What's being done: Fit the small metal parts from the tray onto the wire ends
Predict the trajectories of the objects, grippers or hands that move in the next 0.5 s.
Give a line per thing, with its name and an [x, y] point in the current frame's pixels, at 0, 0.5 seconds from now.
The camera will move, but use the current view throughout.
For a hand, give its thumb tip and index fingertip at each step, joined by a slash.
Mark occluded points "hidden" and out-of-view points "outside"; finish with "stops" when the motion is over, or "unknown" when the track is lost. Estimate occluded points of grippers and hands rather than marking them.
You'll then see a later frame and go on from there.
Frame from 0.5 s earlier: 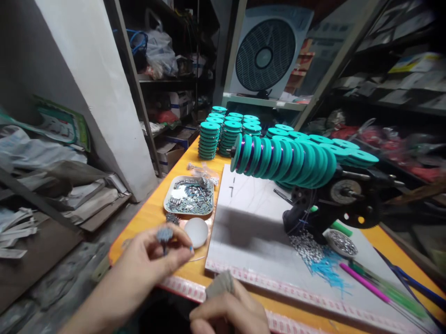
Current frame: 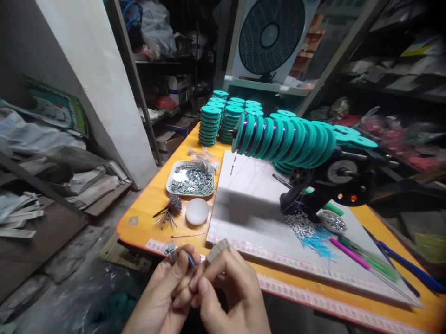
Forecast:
left hand: [193, 250]/[194, 249] [198, 256]/[196, 258]

